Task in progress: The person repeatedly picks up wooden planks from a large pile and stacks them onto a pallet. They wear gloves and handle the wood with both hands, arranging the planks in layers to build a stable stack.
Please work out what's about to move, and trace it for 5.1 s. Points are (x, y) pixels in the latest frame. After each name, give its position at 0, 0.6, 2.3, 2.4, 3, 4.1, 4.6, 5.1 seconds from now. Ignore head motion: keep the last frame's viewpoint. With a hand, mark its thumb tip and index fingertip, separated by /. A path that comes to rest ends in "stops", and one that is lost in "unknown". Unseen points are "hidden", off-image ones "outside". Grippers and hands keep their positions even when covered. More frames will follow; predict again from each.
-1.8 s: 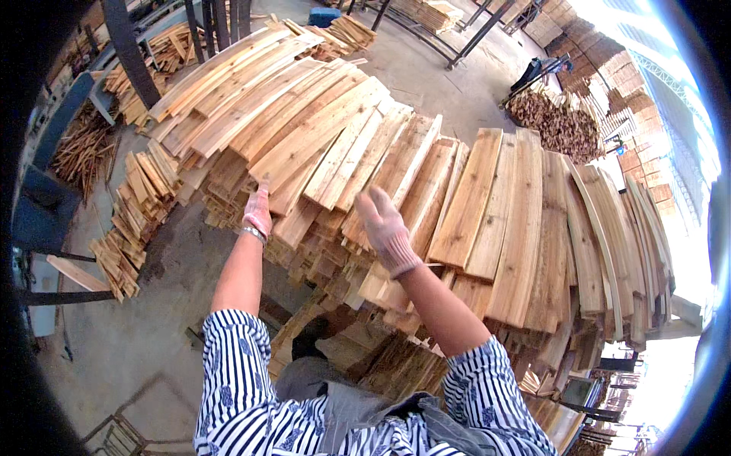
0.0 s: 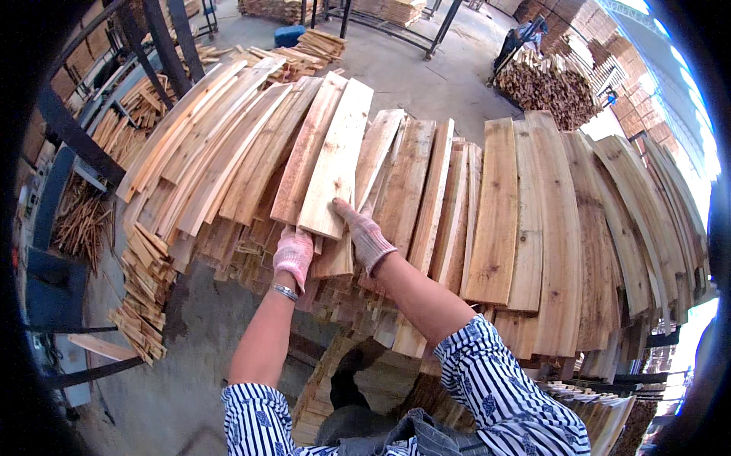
reddish wooden plank: (310, 148) (312, 308) (597, 413) (596, 410) (582, 396) (606, 358) (600, 336) (601, 340)
bundle of pale wooden planks: (337, 160) (383, 315) outside outside outside (578, 392) (569, 388) (571, 388)
left hand: (293, 239)/(292, 232) (335, 407)/(319, 358) (607, 396)/(605, 393) (606, 396)/(603, 393) (584, 399)/(602, 377) (596, 358)/(606, 336) (602, 329)/(598, 312) (601, 343)/(600, 324)
right hand: (330, 201)/(355, 199) (399, 353)/(376, 323) outside outside outside (595, 386)/(593, 396) (583, 399)/(578, 409) outside

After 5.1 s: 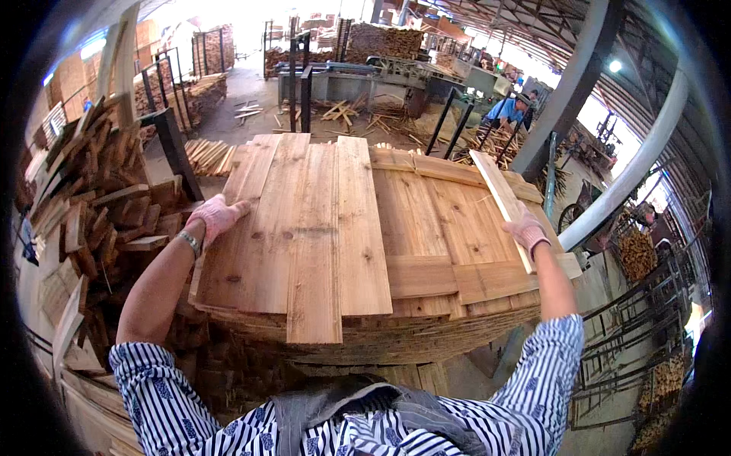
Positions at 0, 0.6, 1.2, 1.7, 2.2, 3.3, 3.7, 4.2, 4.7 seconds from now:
reddish wooden plank: (234, 222) (237, 214) (161, 305) stops
bundle of pale wooden planks: (326, 228) (333, 228) (210, 330) stops
left hand: (248, 202)/(225, 203) (243, 201)/(221, 198) (250, 208)/(235, 201) (280, 386)/(259, 369) outside unknown
right hand: (502, 229)/(519, 206) (385, 215)/(399, 200) (372, 218)/(387, 195) (381, 407)/(350, 408) (308, 443)/(305, 440) unknown

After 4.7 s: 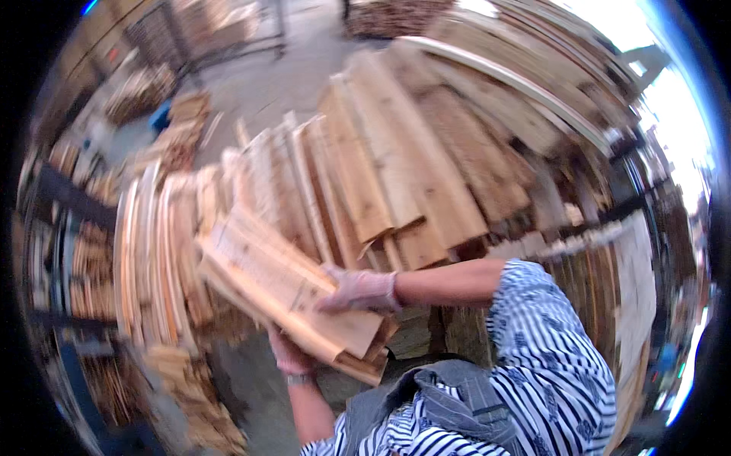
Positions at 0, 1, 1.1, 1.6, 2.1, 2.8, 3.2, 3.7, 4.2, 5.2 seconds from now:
thick bundle of wooden planks: (295, 291) (556, 191) (584, 215) (610, 326) (596, 324) (585, 282) (597, 324) (598, 331) (595, 331) (594, 349)
left hand: (266, 322)/(287, 306) (537, 228)/(527, 218) (571, 235)/(562, 233) (630, 287)/(618, 283) (614, 272)/(616, 239) (622, 261)/(620, 239) (602, 331)/(612, 314) (601, 320)/(612, 308) (592, 251)/(596, 239) (589, 247)/(595, 237)
right hand: (316, 310)/(316, 285) (550, 256)/(596, 241) (584, 270)/(616, 262) (614, 369)/(616, 373) (606, 304)/(621, 318) (618, 312)/(629, 312) (604, 372)/(619, 379) (603, 356)/(618, 362) (605, 342)/(619, 345) (602, 374)/(612, 380)

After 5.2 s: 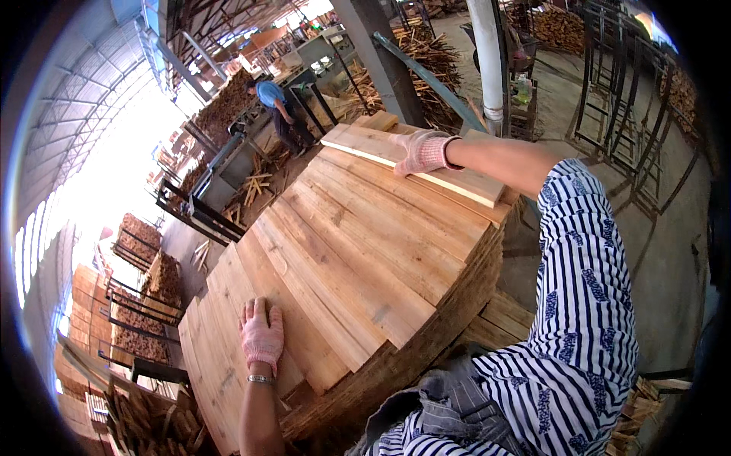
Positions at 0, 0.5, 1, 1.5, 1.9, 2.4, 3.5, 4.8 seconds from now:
thick bundle of wooden planks: (383, 228) (378, 231) (340, 253) stops
left hand: (275, 311)/(261, 301) (261, 316)/(251, 308) (201, 373)/(203, 385) (206, 377)/(208, 389) (223, 359)/(213, 367) outside outside outside
right hand: (401, 170)/(397, 137) (418, 149)/(421, 130) (443, 131)/(438, 116) (421, 128)/(419, 129) (334, 214)/(313, 202) (297, 451)/outside outside outside

